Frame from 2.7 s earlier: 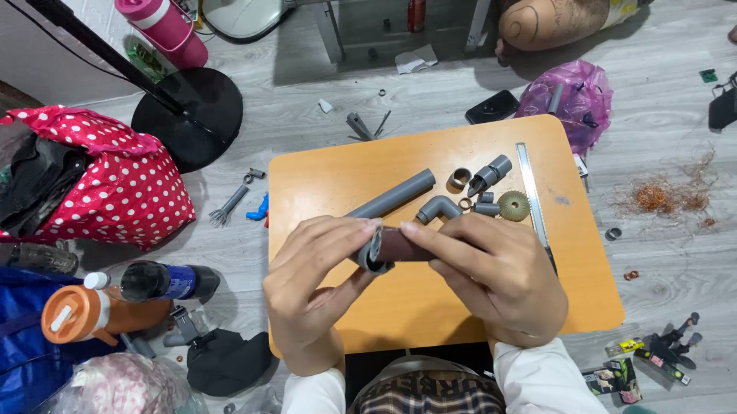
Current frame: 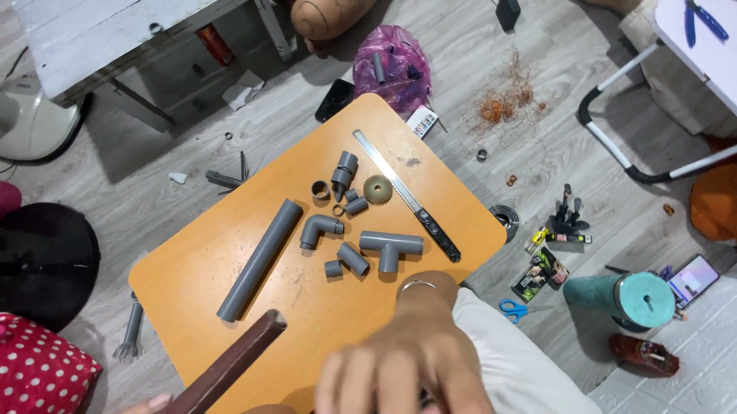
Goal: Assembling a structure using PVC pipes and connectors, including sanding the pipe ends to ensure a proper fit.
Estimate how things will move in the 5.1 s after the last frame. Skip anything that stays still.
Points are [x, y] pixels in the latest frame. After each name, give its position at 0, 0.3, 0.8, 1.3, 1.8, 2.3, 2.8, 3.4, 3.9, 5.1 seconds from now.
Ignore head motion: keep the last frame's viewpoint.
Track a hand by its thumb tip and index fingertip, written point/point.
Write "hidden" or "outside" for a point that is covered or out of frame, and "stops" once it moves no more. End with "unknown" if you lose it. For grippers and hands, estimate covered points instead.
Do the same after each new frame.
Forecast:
short gray PVC coupling pipe: hidden hidden hidden outside outside outside [209, 371] [249, 350] [241, 353] [226, 321]
rolled maroon sandpaper: hidden [270, 361] [260, 361] [220, 350] [231, 370] [252, 371] [262, 332] [284, 323] [282, 326] [251, 329]
right hand: [361, 413]/outside [346, 403]/outside [355, 403]/outside outside [248, 372]/[205, 387] [285, 364]/[244, 371] [288, 339]/[260, 338] [293, 342]/[274, 321] [293, 340]/[273, 318] [295, 335]/[227, 305]

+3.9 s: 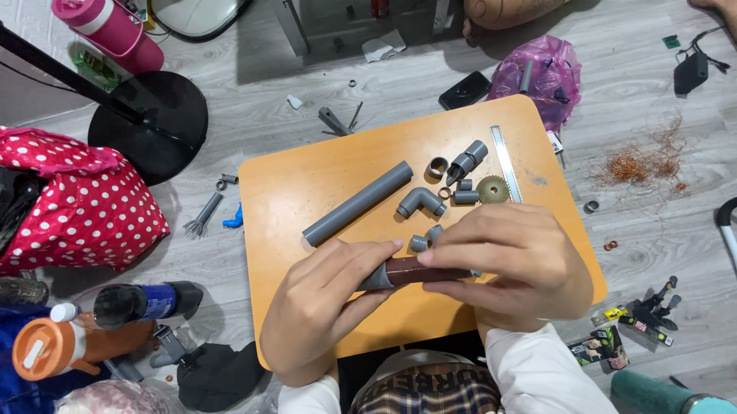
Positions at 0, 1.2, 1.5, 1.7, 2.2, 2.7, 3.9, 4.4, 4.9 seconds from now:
short gray PVC coupling pipe: [373, 277] [360, 243] [341, 273] [364, 247] [329, 246] [337, 268] [335, 234] [328, 246] [319, 237]
rolled maroon sandpaper: [427, 269] [388, 260] [389, 250] [372, 267] [362, 254] [383, 248] [345, 291] [392, 224] [341, 289]
left hand: [389, 293]/[395, 245] [372, 283]/[356, 208] [371, 288]/[354, 223] [366, 293]/[362, 226] [348, 274]/[326, 210] [363, 278]/[345, 226] [361, 243]/[314, 204] [352, 252]/[299, 215] [347, 242]/[287, 214]
right hand: [427, 286]/[428, 258] [417, 283]/[386, 229] [420, 271]/[401, 233] [402, 278]/[376, 255] [400, 268]/[360, 240] [413, 255]/[392, 234] [349, 296]/[318, 283] [398, 243]/[401, 204] [352, 302]/[318, 294]

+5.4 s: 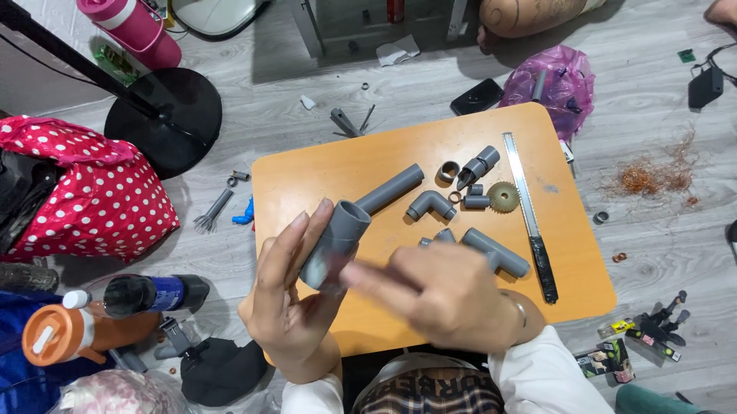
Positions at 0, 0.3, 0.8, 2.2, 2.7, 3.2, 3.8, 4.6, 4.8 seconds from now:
short gray PVC coupling pipe: [336, 241] [332, 243] [338, 244] [359, 248] [347, 237] [347, 226] [356, 245] [363, 244] [363, 252]
rolled maroon sandpaper: [366, 276] [346, 303] [352, 292] [404, 221] [381, 275] [384, 269] [389, 230] [388, 206] [386, 210]
left hand: [364, 265]/[305, 219] [358, 246]/[302, 215] [362, 257]/[316, 216] [339, 298]/[328, 181] [333, 290]/[311, 178] [337, 277]/[310, 175] [342, 286]/[330, 181] [354, 300]/[338, 182] [356, 310]/[340, 190]
right hand: [368, 273]/[346, 266] [356, 310]/[322, 301] [363, 295]/[328, 284] [396, 239]/[399, 198] [389, 291]/[366, 262] [395, 285]/[375, 258] [395, 242]/[382, 217] [397, 222]/[382, 199] [408, 232]/[380, 203]

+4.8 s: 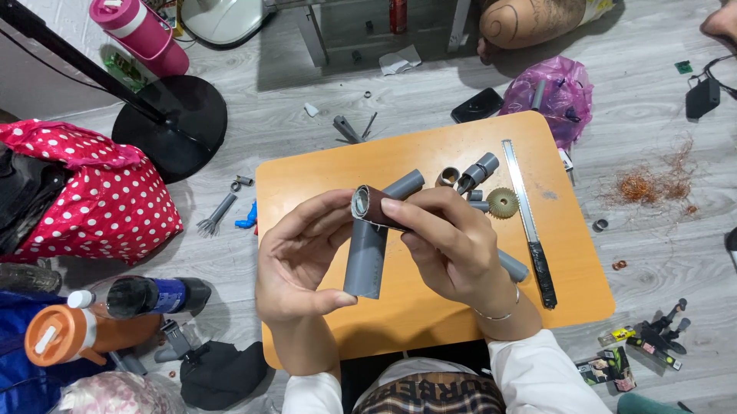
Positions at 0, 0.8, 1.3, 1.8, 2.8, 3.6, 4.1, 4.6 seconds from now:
short gray PVC coupling pipe: [366, 253] [362, 228] [359, 236] [364, 252] [366, 288] [407, 321] [416, 325] [410, 252]
rolled maroon sandpaper: [389, 210] [397, 248] [390, 301] [403, 300] [427, 309] [452, 226] [517, 200] [465, 288]
left hand: [358, 309]/[345, 192] [356, 295]/[329, 184] [358, 291]/[320, 185] [352, 310]/[325, 201] [378, 347]/[296, 267] [396, 375]/[350, 276] [414, 378]/[365, 263] [420, 307]/[362, 225]
right hand: [410, 232]/[383, 204] [395, 263]/[379, 259] [394, 309]/[369, 318] [402, 309]/[385, 317] [439, 329]/[426, 305] [459, 250]/[453, 217] [509, 230]/[540, 188] [488, 303]/[464, 280]

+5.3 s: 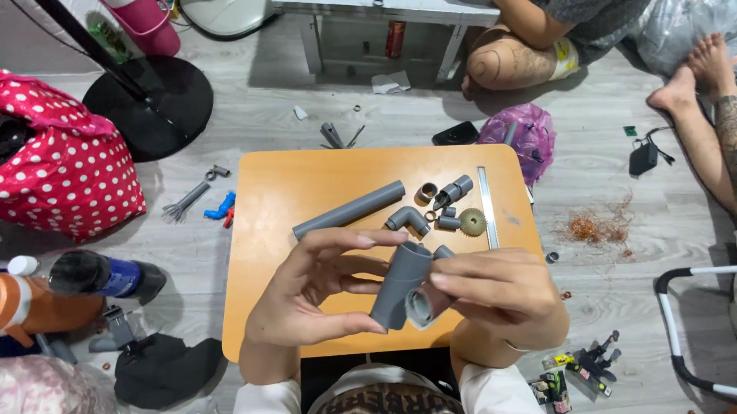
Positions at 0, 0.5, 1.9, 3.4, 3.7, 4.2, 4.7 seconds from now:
short gray PVC coupling pipe: [401, 284] [385, 276] [378, 252] [353, 245] [359, 235] [357, 218] [604, 300]
rolled maroon sandpaper: [434, 301] [425, 276] [406, 275] [388, 311] [391, 268] [389, 266] [682, 286]
left hand: [377, 333]/[361, 242] [377, 328]/[346, 236] [367, 303]/[340, 229] [351, 300]/[299, 211] [352, 284]/[315, 201] [355, 266]/[309, 179] [514, 389]/[491, 246]
right hand: [448, 307]/[437, 284] [432, 298]/[432, 264] [423, 283]/[408, 253] [413, 319]/[392, 296] [407, 295]/[398, 260] [409, 295]/[401, 259] [617, 305]/[616, 274]

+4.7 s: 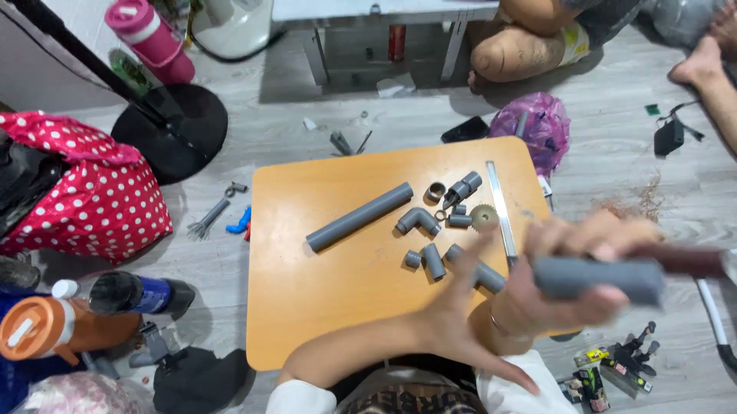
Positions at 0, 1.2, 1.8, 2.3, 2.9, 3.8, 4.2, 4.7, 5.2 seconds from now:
short gray PVC coupling pipe: [597, 281] [664, 317] [641, 360] [474, 267] [395, 267] [352, 309] [351, 292] [369, 291] [385, 306]
rolled maroon sandpaper: [674, 261] [709, 296] [733, 338] [539, 255] [436, 258] [419, 295] [435, 277] [424, 293] [438, 305]
left hand: [521, 378]/[486, 236] [515, 362]/[511, 307] [543, 363]/[546, 317] [449, 311]/[423, 231] [393, 270]/[391, 245] [366, 337]/[353, 296] [343, 283]/[348, 273] [380, 304]/[360, 245] [377, 344]/[340, 270]
right hand: [608, 285]/[609, 254] [672, 333]/[669, 282] [655, 404]/[657, 324] [442, 287]/[489, 239] [431, 286]/[435, 233] [436, 310]/[419, 286] [428, 298]/[410, 286] [414, 306]/[412, 271] [424, 322]/[419, 286]

